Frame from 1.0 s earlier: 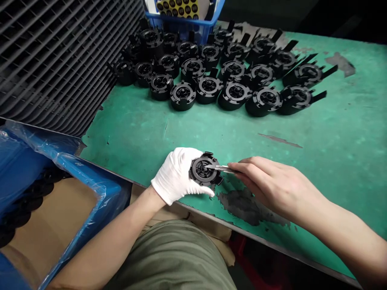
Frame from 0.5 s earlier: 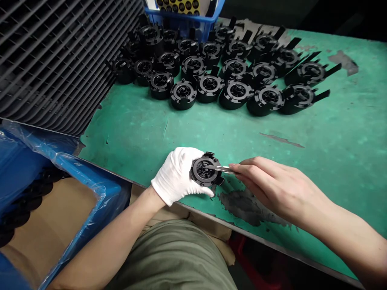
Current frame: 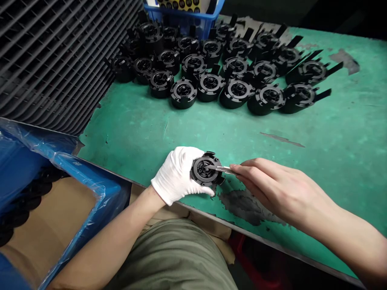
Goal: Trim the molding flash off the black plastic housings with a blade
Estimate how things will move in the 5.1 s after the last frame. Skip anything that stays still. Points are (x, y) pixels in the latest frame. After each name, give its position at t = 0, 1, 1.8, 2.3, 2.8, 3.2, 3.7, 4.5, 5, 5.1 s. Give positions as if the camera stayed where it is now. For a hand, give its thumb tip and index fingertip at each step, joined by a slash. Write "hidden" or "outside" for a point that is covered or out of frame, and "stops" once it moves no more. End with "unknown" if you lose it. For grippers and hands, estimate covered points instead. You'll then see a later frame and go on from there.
black round plastic housing: (206, 169) (207, 169) (206, 170) (206, 170) (205, 170) (206, 171) (206, 170) (206, 170) (285, 121) (285, 121)
slim metal trimming blade: (224, 169) (229, 168) (229, 168) (225, 166) (223, 165) (223, 164) (227, 170) (233, 160) (227, 168) (227, 166)
left hand: (220, 200)/(210, 162) (219, 200)/(209, 158) (219, 201)/(209, 157) (221, 200)/(210, 157) (222, 201)/(210, 159) (221, 201)/(209, 158) (221, 201)/(209, 160) (219, 200)/(208, 157) (219, 195)/(210, 159) (213, 191)/(210, 155)
right hand: (242, 178)/(234, 169) (244, 175)/(237, 168) (245, 174)/(238, 168) (250, 165)/(234, 167) (248, 162)/(233, 163) (250, 161)/(231, 162) (248, 161)/(233, 165) (249, 166)/(242, 158) (239, 173)/(236, 166) (242, 168)/(234, 162)

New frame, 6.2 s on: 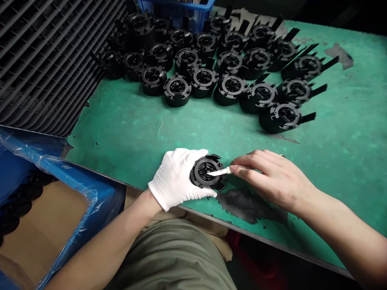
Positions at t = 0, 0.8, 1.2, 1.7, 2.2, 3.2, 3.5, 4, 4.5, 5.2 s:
black round plastic housing: (208, 172) (208, 173) (207, 172) (207, 173) (205, 164) stops
slim metal trimming blade: (224, 171) (226, 162) (227, 184) (231, 175) (240, 164) (223, 158) (223, 159) (231, 160) (224, 166) (223, 165)
left hand: (216, 197)/(208, 155) (216, 197)/(206, 152) (216, 196)/(207, 153) (215, 196)/(207, 155) (215, 193)/(210, 153) (216, 182)/(209, 155) (215, 179)/(211, 157) (216, 183)/(212, 155) stops
right hand: (244, 170)/(230, 170) (238, 165)/(230, 163) (231, 182)/(218, 179) (234, 178)/(223, 174) (244, 172)/(236, 155) (241, 154)/(225, 152) (243, 157)/(226, 155) (251, 165)/(234, 156) (247, 177)/(231, 161) (253, 179)/(232, 163)

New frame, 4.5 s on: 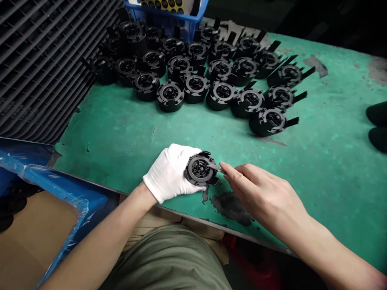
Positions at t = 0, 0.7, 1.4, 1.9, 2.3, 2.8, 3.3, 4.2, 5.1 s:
black round plastic housing: (201, 169) (201, 169) (201, 169) (201, 169) (201, 169) (201, 169) (201, 169) (201, 169) (215, 178)
slim metal trimming blade: (218, 169) (217, 169) (217, 168) (217, 165) (216, 164) (217, 165) (216, 162) (223, 163) (230, 181)
left hand: (208, 185)/(203, 157) (209, 186)/(204, 158) (210, 187)/(204, 160) (211, 186)/(205, 157) (210, 185)/(204, 156) (209, 184)/(204, 158) (209, 185)/(202, 160) (212, 185)/(205, 157) (224, 196)/(218, 163)
right hand: (240, 179)/(225, 165) (245, 181)/(226, 167) (249, 172)/(226, 163) (238, 159)/(219, 158) (236, 157)/(218, 157) (235, 158)/(218, 159) (236, 155)/(217, 154) (240, 154)/(222, 154) (241, 187)/(238, 181)

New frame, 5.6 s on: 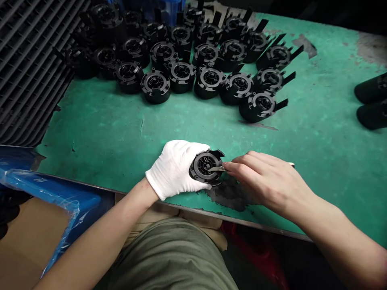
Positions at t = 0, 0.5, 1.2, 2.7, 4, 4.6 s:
right hand: (236, 169)/(226, 167) (234, 169)/(226, 168) (237, 172)/(229, 172) (235, 169)/(228, 170) (243, 170)/(235, 166) (233, 179)/(234, 181)

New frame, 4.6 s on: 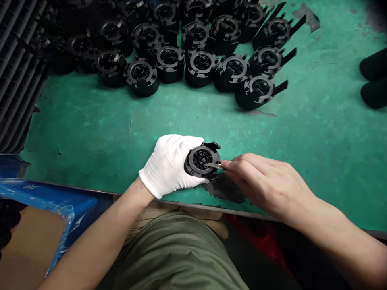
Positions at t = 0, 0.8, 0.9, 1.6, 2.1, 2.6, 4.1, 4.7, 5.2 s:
right hand: (230, 172)/(231, 173) (235, 174)/(231, 176) (236, 175)/(229, 176) (237, 174)/(235, 174) (229, 178)/(229, 179) (238, 180)/(227, 177) (242, 155)/(224, 161) (236, 154)/(226, 162) (233, 151)/(220, 160)

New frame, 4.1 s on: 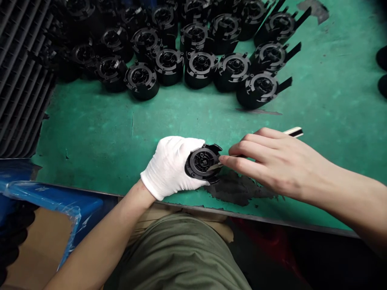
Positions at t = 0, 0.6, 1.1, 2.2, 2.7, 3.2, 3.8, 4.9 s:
slim metal trimming blade: (218, 165) (218, 164) (214, 164) (215, 164) (227, 159) (221, 163) (240, 160) (227, 161)
left hand: (212, 173)/(206, 150) (213, 175)/(205, 149) (211, 176)/(205, 149) (211, 177)/(203, 152) (213, 177)/(204, 152) (213, 176)/(203, 154) (222, 189)/(198, 137) (210, 186)/(210, 136)
right hand: (243, 157)/(225, 162) (237, 156)/(228, 164) (234, 153)/(222, 161) (232, 155)/(228, 162) (240, 158)/(226, 165) (244, 151)/(228, 159) (246, 164)/(240, 153) (245, 164)/(233, 156)

